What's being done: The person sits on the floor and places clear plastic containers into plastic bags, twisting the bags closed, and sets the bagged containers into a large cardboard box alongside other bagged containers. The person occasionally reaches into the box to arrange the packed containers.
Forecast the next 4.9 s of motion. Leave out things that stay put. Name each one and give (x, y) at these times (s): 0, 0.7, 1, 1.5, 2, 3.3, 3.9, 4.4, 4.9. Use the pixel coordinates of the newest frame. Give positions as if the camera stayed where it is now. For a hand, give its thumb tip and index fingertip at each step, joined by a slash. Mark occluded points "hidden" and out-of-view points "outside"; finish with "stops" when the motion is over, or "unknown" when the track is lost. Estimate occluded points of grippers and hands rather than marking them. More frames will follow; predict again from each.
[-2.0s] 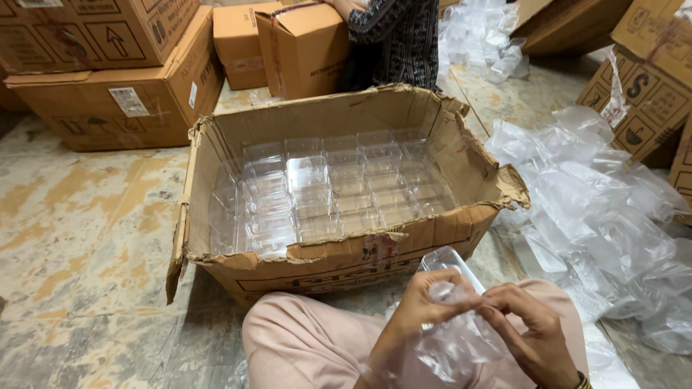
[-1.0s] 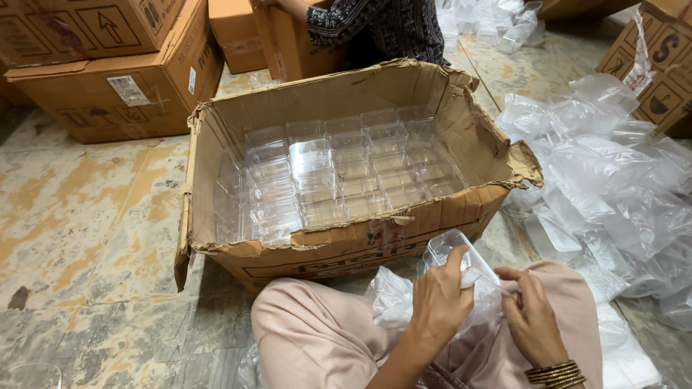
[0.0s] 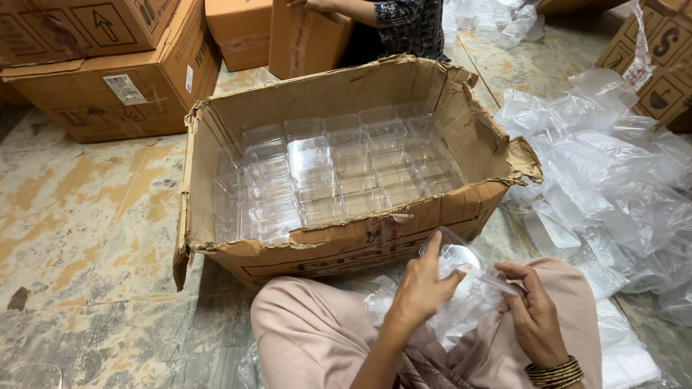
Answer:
bunch of clear plastic bags: (387, 305) (440, 353) (475, 357) (463, 361) (456, 360) (449, 326) (388, 314) (337, 304) (335, 314)
clear plastic container: (460, 265) (505, 308) (529, 323) (524, 324) (519, 323) (598, 256) hidden hidden hidden
clear plastic bag: (467, 303) (498, 312) (522, 325) (516, 327) (513, 328) (603, 257) hidden hidden hidden
left hand: (463, 272)/(433, 235) (486, 280)/(506, 270) (513, 294)/(520, 278) (505, 298)/(504, 294) (501, 289)/(503, 306) (471, 279)/(491, 265) unknown
right hand: (508, 291)/(501, 270) (560, 306)/(546, 286) (578, 319)/(566, 284) (565, 325)/(554, 285) (560, 323)/(551, 289) (652, 279)/(650, 278) (583, 228)/(601, 212) (468, 264)/(478, 245) (452, 264)/(478, 219)

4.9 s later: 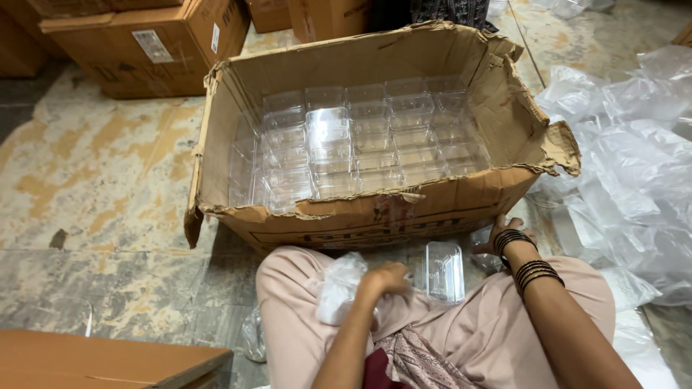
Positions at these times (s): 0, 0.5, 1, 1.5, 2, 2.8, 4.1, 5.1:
bunch of clear plastic bags: (341, 287) (341, 290) (408, 277) (424, 311) (443, 298) (446, 306) stops
clear plastic container: (444, 271) (444, 271) (464, 264) (480, 245) stops
left hand: (403, 291)/(408, 275) (414, 262)/(414, 247) (398, 217)/(413, 216) (410, 229)/(435, 220) (412, 233)/(428, 241) (449, 250)/(442, 255) (451, 251)/(448, 249) (448, 252)/(447, 260)
right hand: (466, 252)/(502, 208) (507, 234)/(558, 208) (485, 251)/(493, 246) (428, 274)/(447, 258) (456, 259)/(470, 251) (470, 253)/(468, 257) (469, 263)/(467, 262) (474, 263)/(473, 262)

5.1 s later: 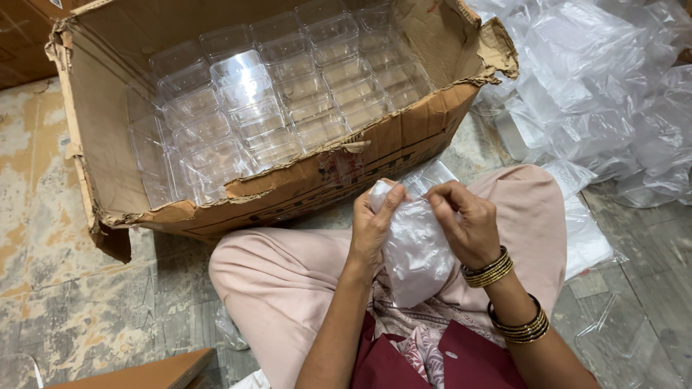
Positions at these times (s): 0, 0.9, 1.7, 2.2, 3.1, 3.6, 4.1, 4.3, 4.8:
bunch of clear plastic bags: (413, 246) (412, 256) (406, 240) (399, 243) (403, 231) (405, 226) (397, 228) (393, 232) (391, 249)
clear plastic container: (430, 180) (430, 180) (426, 193) (425, 209) (575, 96) hidden hidden hidden hidden
clear plastic bag: hidden hidden (424, 210) (422, 214) (574, 101) hidden hidden hidden hidden
left hand: (401, 191)/(402, 199) (400, 197)/(398, 206) (402, 184)/(391, 164) (402, 182)/(397, 188) (399, 176)/(401, 196) (404, 183)/(413, 181) (385, 190)/(385, 193) (372, 185)/(378, 204) (380, 201)/(378, 203)
right hand: (430, 196)/(429, 195) (429, 207)/(426, 207) (461, 183)/(451, 159) (442, 193)/(437, 185) (609, 122)/(621, 116) (457, 154)/(447, 145) (403, 198)/(406, 195) (402, 194)/(405, 201) (390, 214)/(393, 209)

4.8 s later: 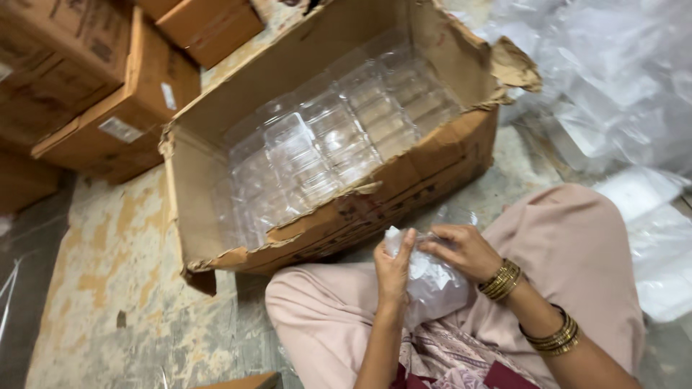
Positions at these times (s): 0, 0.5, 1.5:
clear plastic container: (455, 222) (455, 222) (437, 266)
right hand: (425, 245)/(430, 239) (434, 228)/(434, 227) (445, 222)/(440, 227)

